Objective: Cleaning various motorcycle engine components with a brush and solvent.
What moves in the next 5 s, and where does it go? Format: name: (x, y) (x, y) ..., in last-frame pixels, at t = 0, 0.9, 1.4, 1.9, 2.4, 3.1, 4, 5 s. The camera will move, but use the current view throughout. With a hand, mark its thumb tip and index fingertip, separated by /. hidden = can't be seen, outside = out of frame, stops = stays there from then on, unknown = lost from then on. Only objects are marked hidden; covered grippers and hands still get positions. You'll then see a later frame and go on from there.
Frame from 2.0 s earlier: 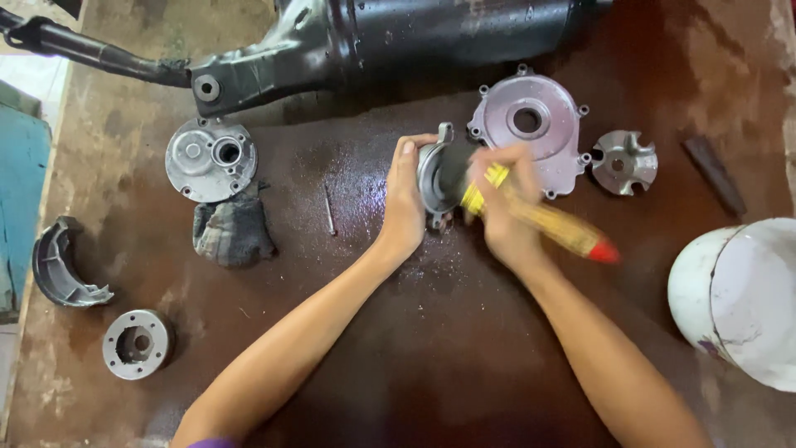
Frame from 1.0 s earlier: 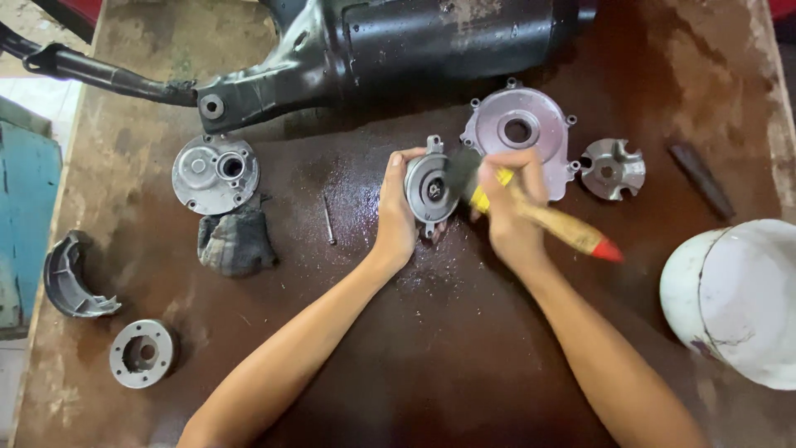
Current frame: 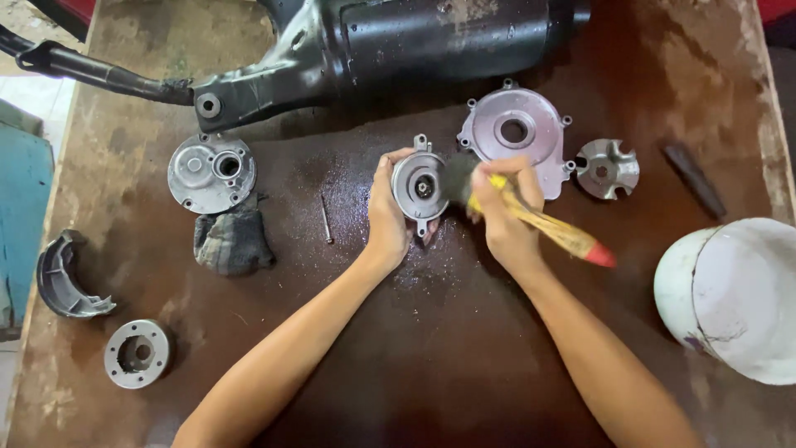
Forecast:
yellow paintbrush with red tip: (526, 214) (505, 245) (507, 243) (505, 242) (511, 233) (511, 228) (510, 220) (506, 232)
small round metal cap with two mounting ears: (420, 185) (428, 195) (433, 199) (432, 191) (432, 192) (423, 186) stops
left hand: (382, 160)/(416, 158) (387, 164)/(422, 160) (398, 169)/(428, 168) (397, 162)/(426, 160) (395, 163)/(426, 157) (382, 156)/(419, 153) stops
right hand: (477, 178)/(484, 175) (441, 221)/(444, 215) (441, 221)/(444, 212) (439, 221)/(448, 210) (455, 208)/(466, 194) (460, 197)/(467, 189) (454, 198)/(457, 193) (446, 210)/(447, 203)

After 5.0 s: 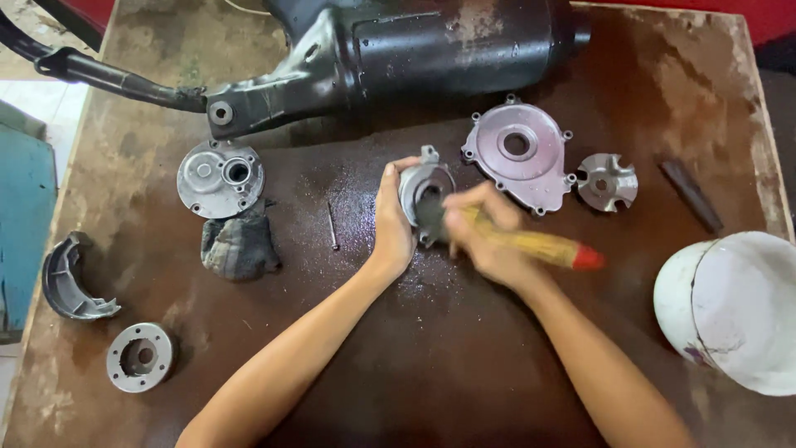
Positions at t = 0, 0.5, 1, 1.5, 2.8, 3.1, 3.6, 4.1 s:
left hand: (386, 167)/(419, 164) (386, 167)/(418, 163) (396, 169)/(427, 170) (394, 165)/(424, 164) (401, 167)/(422, 165) (406, 167)/(426, 165) (406, 168)/(426, 166) (413, 168)/(432, 165)
right hand: (451, 217)/(453, 210) (440, 231)/(440, 223) (449, 222)/(452, 208) (449, 221)/(451, 210) (445, 221)/(452, 204) (448, 224)/(451, 212) (444, 226)/(446, 212) (455, 215)/(457, 203)

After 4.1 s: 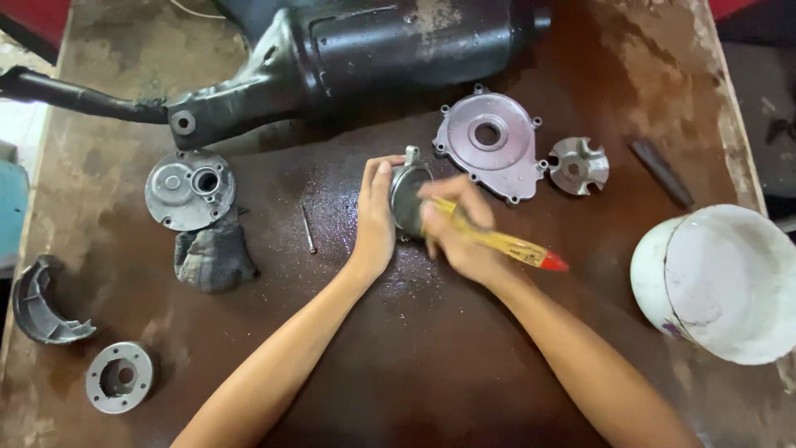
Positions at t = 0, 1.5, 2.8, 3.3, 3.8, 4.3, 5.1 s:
yellow paintbrush with red tip: (480, 234) (494, 207) (506, 201) (508, 201) (505, 204) (495, 215) (512, 252)
left hand: (382, 166)/(402, 162) (378, 160)/(405, 156) (372, 159)/(405, 158) (358, 161)/(396, 161) (365, 158)/(401, 158) (371, 162)/(401, 159) (377, 161)/(405, 160)
right hand: (426, 211)/(428, 198) (437, 187)/(438, 187) (455, 173)/(458, 175) (458, 171)/(461, 173) (451, 175)/(453, 176) (443, 189)/(445, 192) (448, 245)/(450, 238)

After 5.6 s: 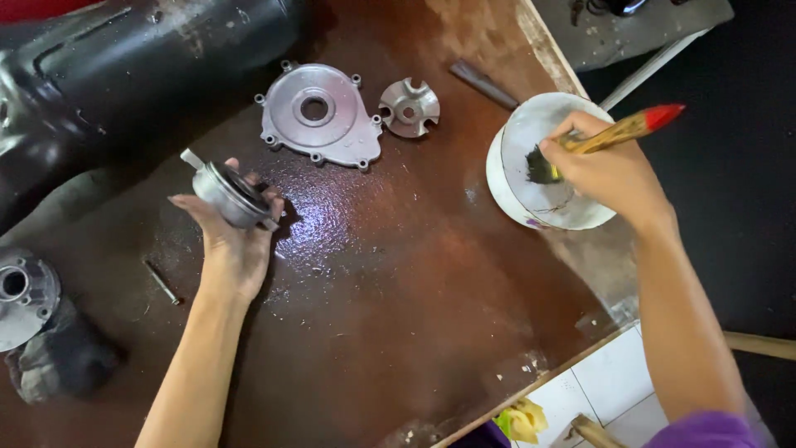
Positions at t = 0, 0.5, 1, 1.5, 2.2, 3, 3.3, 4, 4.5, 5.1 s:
yellow paintbrush with red tip: (599, 141) (469, 173) (309, 168) (309, 198) (320, 172) (325, 204) (320, 203) (320, 213) (324, 203) (334, 166)
small round metal cap with two mounting ears: (231, 194) (221, 197) (215, 188) (229, 184) (229, 189) (233, 196) (239, 196) (235, 198) (234, 205) (220, 199)
left hand: (180, 193)/(235, 165) (216, 184)/(199, 163) (173, 178)/(172, 146) (163, 168)/(203, 137) (152, 177)/(203, 142) (141, 186)/(208, 147) (156, 185)/(225, 144) (153, 184)/(213, 144) (148, 185)/(215, 157) (130, 194)/(206, 163)
right hand: (544, 145)/(554, 150) (378, 165)/(384, 152) (238, 170)/(245, 169) (242, 208)/(249, 204) (257, 171)/(264, 174) (263, 184)/(269, 181) (257, 192)/(260, 186) (259, 192)/(261, 186) (264, 191)/(266, 189) (277, 166)/(277, 165)

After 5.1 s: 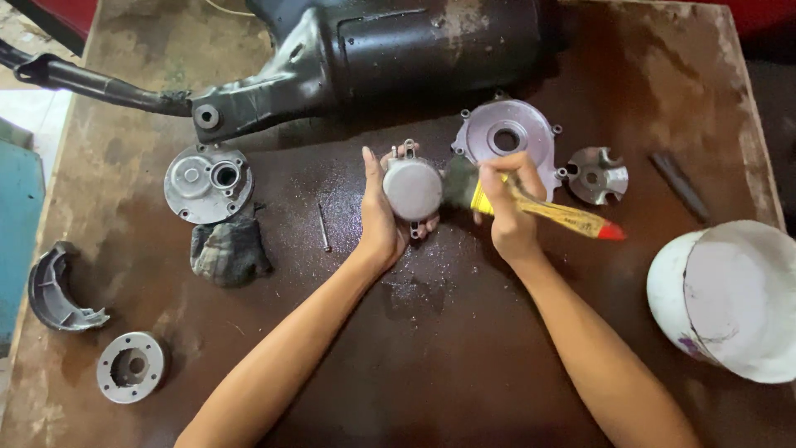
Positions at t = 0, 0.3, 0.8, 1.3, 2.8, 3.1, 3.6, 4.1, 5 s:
yellow paintbrush with red tip: (530, 207) (519, 223) (509, 233) (501, 234) (516, 209) (511, 223) (518, 215) (518, 212) (499, 233)
small round metal cap with two mounting ears: (412, 188) (408, 188) (405, 187) (415, 188) (424, 187) (425, 191) (428, 191) (424, 190) (419, 194)
left hand: (357, 154)/(414, 154) (355, 153)/(409, 152) (352, 151)/(405, 152) (364, 153)/(419, 150) (387, 154)/(432, 152) (389, 155)/(434, 154) (394, 157)/(436, 156) (386, 158)/(430, 155) (380, 156)/(427, 155)
right hand: (479, 184)/(477, 183) (472, 188)/(472, 191) (462, 201)/(460, 200) (454, 199)/(452, 199) (466, 183)/(464, 184) (465, 190)/(459, 185) (470, 185)/(469, 182) (464, 187)/(458, 183) (453, 204)/(450, 201)

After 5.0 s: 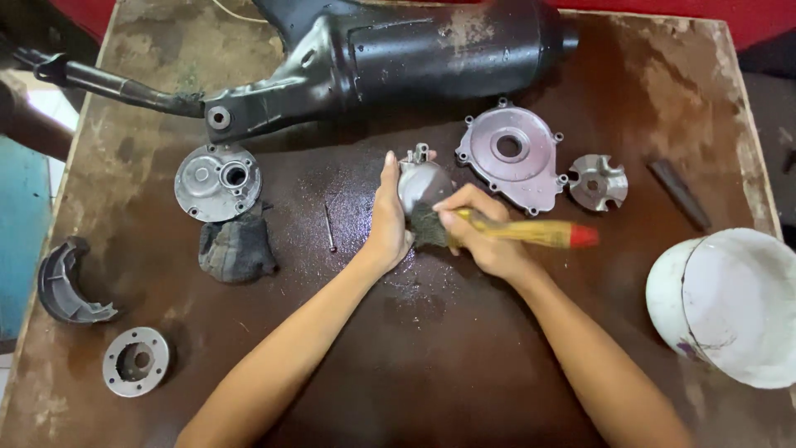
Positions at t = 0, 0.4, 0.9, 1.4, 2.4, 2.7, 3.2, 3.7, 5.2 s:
yellow paintbrush with red tip: (502, 230) (519, 210) (513, 214) (516, 214) (517, 220) (514, 215) (511, 215) (509, 224) (525, 230)
right hand: (458, 202)/(455, 199) (469, 184)/(466, 179) (455, 189)/(452, 184) (455, 190)/(453, 183) (469, 189)/(467, 183) (457, 188)/(455, 181) (456, 192)/(453, 186) (460, 192)/(457, 188) (476, 191)/(474, 187)

